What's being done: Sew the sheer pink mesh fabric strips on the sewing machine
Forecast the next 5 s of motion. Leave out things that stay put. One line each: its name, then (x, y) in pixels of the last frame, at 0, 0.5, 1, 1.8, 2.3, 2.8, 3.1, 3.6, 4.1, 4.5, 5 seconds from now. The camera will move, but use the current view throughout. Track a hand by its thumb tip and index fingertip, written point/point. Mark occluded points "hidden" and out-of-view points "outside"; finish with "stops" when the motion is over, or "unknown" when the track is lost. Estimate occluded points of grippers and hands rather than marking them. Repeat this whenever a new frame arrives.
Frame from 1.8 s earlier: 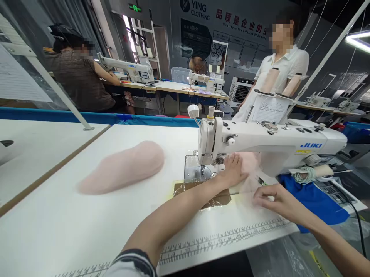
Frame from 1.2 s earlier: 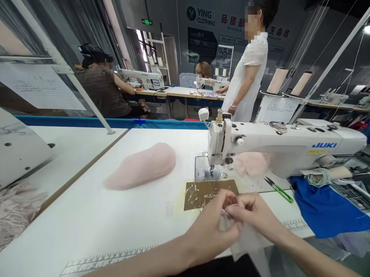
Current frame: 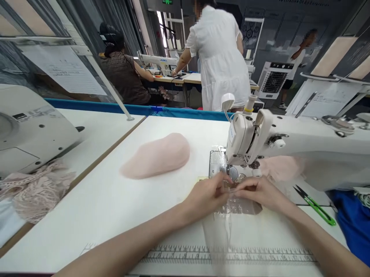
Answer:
sheer pink mesh fabric piece: (221, 223) (224, 224) (226, 223) (225, 222) (226, 222) (224, 222) (229, 230) (233, 255) (226, 216) (231, 213) (233, 205)
left hand: (232, 193)/(233, 184) (228, 188)/(226, 188) (228, 187)/(232, 188) (228, 188)/(232, 189) (229, 189)/(233, 189) (232, 190)/(230, 186) (235, 195)/(240, 194) (238, 222)/(238, 225) (225, 195)/(225, 183) (228, 198)/(230, 195) (231, 193)/(233, 181)
right hand: (235, 193)/(232, 195) (236, 187)/(233, 191) (237, 191)/(232, 188) (235, 192)/(232, 189) (235, 192)/(232, 191) (239, 193)/(233, 191) (247, 205)/(237, 209) (254, 229)/(245, 239) (232, 186)/(231, 190) (233, 181)/(232, 183) (238, 185)/(237, 179)

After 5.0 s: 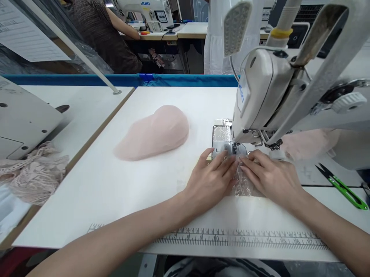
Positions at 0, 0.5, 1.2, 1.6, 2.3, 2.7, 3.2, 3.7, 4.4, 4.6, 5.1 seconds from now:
sheer pink mesh fabric piece: (239, 189) (240, 187) (241, 186) (241, 186) (242, 186) (241, 186) (243, 185) (240, 187) (249, 166) (248, 165) (242, 180)
left hand: (237, 176)/(240, 163) (238, 175)/(239, 160) (238, 175)/(239, 160) (237, 176)/(239, 161) (238, 175)/(240, 161) (238, 174)/(240, 160) (237, 170)/(238, 158) (222, 199)/(222, 197) (231, 165)/(232, 172) (240, 170)/(231, 176) (234, 190)/(238, 186)
right hand: (246, 166)/(244, 159) (246, 163)/(244, 153) (245, 163)/(238, 151) (246, 163)/(237, 152) (248, 164)/(242, 157) (248, 163)/(242, 155) (249, 161)/(243, 155) (259, 198)/(264, 208) (263, 166)/(251, 163) (258, 163)/(251, 162) (258, 184)/(245, 188)

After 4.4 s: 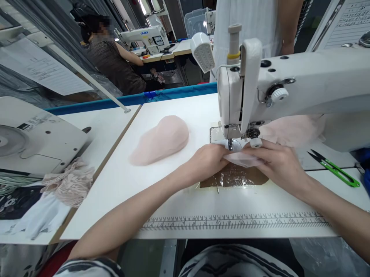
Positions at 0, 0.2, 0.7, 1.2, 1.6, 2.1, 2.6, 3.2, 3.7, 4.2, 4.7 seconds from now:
sheer pink mesh fabric piece: (240, 158) (240, 157) (236, 170) (236, 169) (236, 166) (235, 162) (239, 151) (233, 165) (234, 164) (232, 157) (230, 156)
left hand: (226, 159)/(228, 165) (233, 162)/(226, 168) (230, 179)/(234, 176) (228, 177)/(236, 168) (226, 166)/(234, 157) (224, 161)/(228, 162) (228, 152)/(229, 159) (229, 173)/(236, 167) (227, 175)/(234, 165) (226, 163)/(234, 154) (224, 164)/(231, 159)
right hand: (249, 155)/(241, 154) (247, 153)/(242, 154) (249, 172)/(239, 177) (249, 169)/(237, 174) (248, 159)/(235, 160) (241, 162)/(235, 162) (241, 146)/(240, 151) (241, 167)/(235, 169) (242, 165)/(235, 167) (241, 157)/(235, 158) (242, 160)/(234, 160)

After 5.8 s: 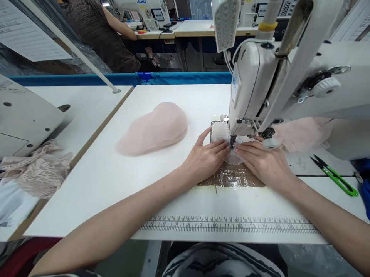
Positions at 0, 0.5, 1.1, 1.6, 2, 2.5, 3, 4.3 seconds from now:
sheer pink mesh fabric piece: (232, 150) (233, 148) (229, 154) (228, 158) (233, 165) (235, 162) stops
left hand: (226, 154)/(233, 150) (225, 155)/(234, 150) (236, 167)/(222, 163) (227, 158)/(231, 153) (231, 162)/(235, 154) (234, 169)/(235, 153) (235, 169)/(236, 153) (227, 172)/(235, 162)
right hand: (247, 153)/(235, 153) (248, 153)/(237, 152) (255, 156)/(236, 151) (246, 168)/(235, 169) (250, 162)/(239, 164) (242, 158)/(237, 147) (242, 158)/(237, 148) (247, 172)/(236, 172)

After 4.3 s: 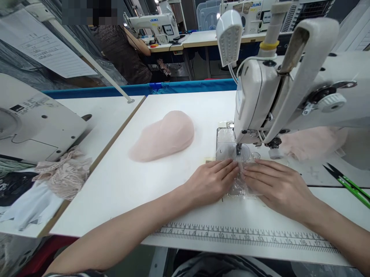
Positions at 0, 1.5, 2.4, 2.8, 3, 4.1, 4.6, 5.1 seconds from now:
sheer pink mesh fabric piece: (240, 168) (237, 158) (232, 149) (230, 140) (229, 139) (237, 177) (242, 195) (252, 209)
left hand: (233, 180)/(241, 169) (232, 178)/(240, 168) (236, 176)/(235, 159) (238, 168)/(235, 150) (238, 167)/(234, 149) (231, 169)/(232, 171) (241, 195)/(229, 194) (252, 202)/(236, 195)
right hand: (254, 180)/(242, 180) (251, 175)/(241, 170) (254, 170)/(241, 164) (255, 164)/(242, 157) (256, 164)/(244, 156) (253, 184)/(243, 188) (251, 175)/(243, 174) (254, 194)/(252, 188)

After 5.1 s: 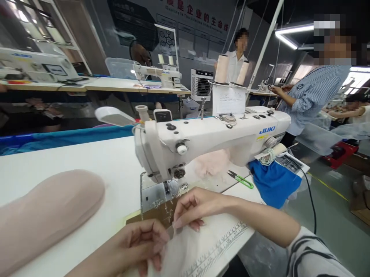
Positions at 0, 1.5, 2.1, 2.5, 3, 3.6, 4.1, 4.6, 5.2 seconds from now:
sheer pink mesh fabric piece: (178, 248) (162, 251) (165, 244) (166, 242) (170, 239) (173, 239) (181, 234) (178, 232) (181, 226)
left hand: (174, 241)/(165, 245) (159, 225)/(162, 225) (161, 226)/(161, 231) (162, 229)/(164, 226) (159, 230)/(167, 219) (168, 231)/(168, 233) (172, 222)/(169, 212) (171, 224)/(173, 212) (171, 217)/(173, 203)
right hand: (174, 231)/(177, 226) (176, 224)/(168, 223) (179, 225)/(169, 230) (178, 222)/(169, 229) (182, 227)/(173, 238) (185, 231)/(175, 243) (177, 205)/(177, 211) (180, 201)/(173, 202) (178, 198)/(173, 190)

